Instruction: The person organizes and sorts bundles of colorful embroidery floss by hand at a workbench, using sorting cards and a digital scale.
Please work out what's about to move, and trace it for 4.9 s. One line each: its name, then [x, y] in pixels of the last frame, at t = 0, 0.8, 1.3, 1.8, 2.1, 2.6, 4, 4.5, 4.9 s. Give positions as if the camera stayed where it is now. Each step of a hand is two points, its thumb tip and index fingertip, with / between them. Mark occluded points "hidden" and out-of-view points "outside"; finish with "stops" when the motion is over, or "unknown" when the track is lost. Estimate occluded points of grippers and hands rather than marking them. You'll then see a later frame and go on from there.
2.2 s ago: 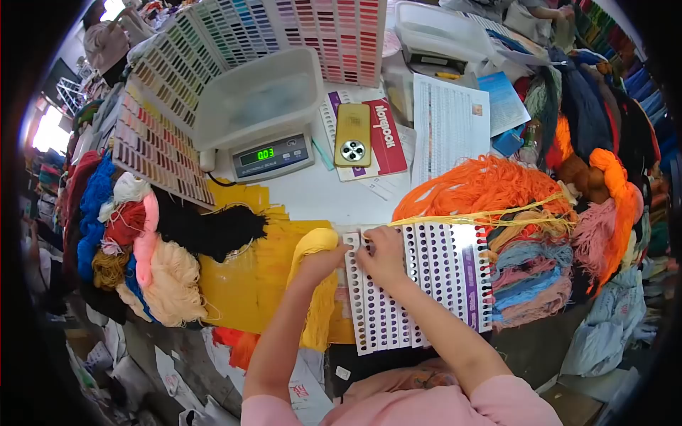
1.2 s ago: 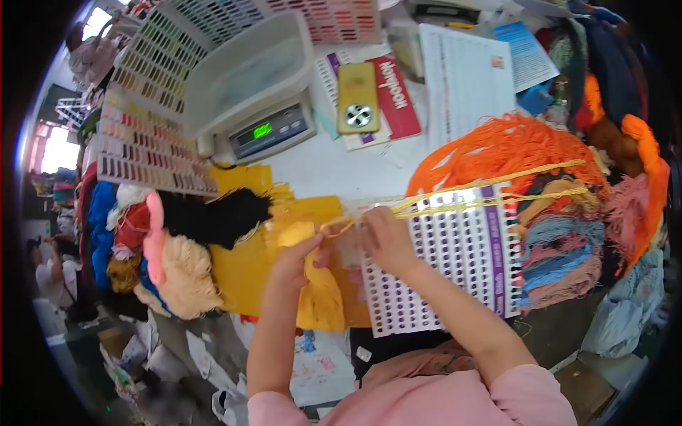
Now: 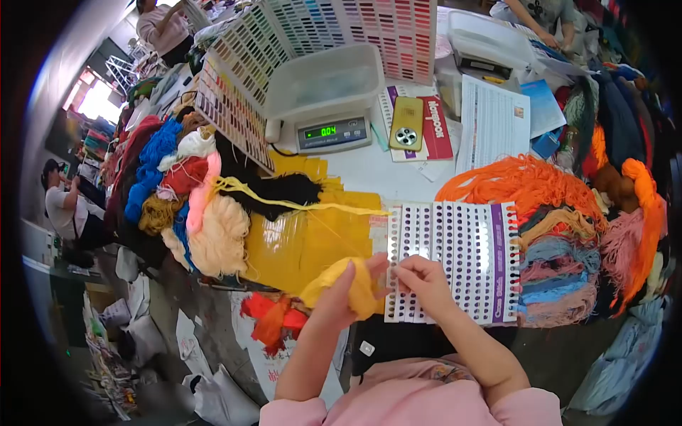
yellow floss skein: [343, 281] [236, 311] [291, 305] [346, 301] [374, 300] hidden [395, 319] [408, 323] [410, 321]
left hand: [351, 263]/[382, 260] [199, 307]/[204, 307] [285, 286]/[300, 281] [347, 297]/[359, 295] [382, 297]/[393, 294] [337, 300]/[349, 296] [415, 309]/[433, 300] [409, 302]/[439, 297] [408, 297]/[440, 296]
right hand: [396, 274]/[396, 277] [383, 279]/[376, 264] [333, 214]/[335, 202] [524, 294]/[521, 292] [447, 334]/[444, 326] [482, 321]/[476, 302] [444, 314]/[435, 317] [438, 319]/[426, 317] [437, 325]/[429, 321]

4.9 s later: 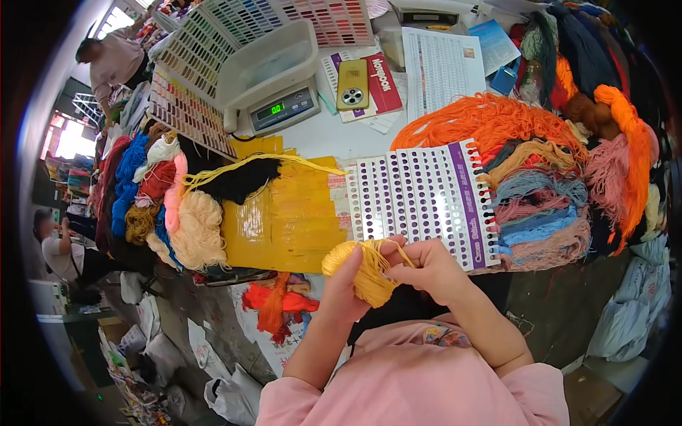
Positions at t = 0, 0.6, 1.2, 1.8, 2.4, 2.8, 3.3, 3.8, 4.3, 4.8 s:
yellow floss skein: [361, 269] [366, 268] [363, 268] [359, 267] [300, 286] [282, 256] [326, 203] [330, 197] [321, 204] [243, 226]
yellow floss strands: hidden hidden hidden [392, 255] [449, 212] [520, 117] [469, 122] [467, 117] [455, 121] [289, 174]
left hand: [351, 243]/[392, 241] [357, 244]/[395, 240] [354, 245]/[394, 242] [367, 259]/[383, 250] [226, 285]/[227, 281] [275, 216]/[281, 212] [354, 173]/[353, 180] [351, 167]/[352, 171] [336, 166]/[346, 164] [217, 174]/[220, 181]
right hand: [391, 271]/[383, 268] [409, 255]/[395, 251] [394, 268]/[388, 264] [410, 263]/[404, 264] [563, 151]/[566, 169] [456, 137]/[455, 137] [370, 173]/[374, 161] [362, 183]/[365, 162] [370, 174]/[367, 163] [358, 180]/[362, 162]

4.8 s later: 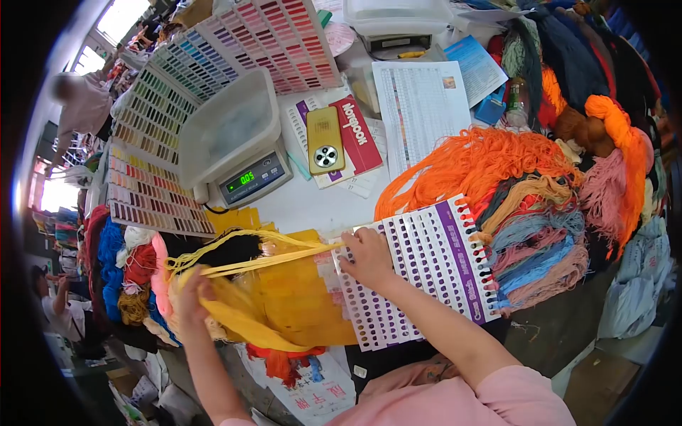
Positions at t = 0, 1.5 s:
yellow floss skein: [237, 318] [352, 359]
yellow floss strands: [272, 260] [248, 301]
white and purple perforated sorting cards: [416, 273] [428, 314]
left hand: [198, 270]/[202, 276] [366, 348]/[381, 330]
right hand: [345, 259]/[347, 239] [386, 355]/[378, 356]

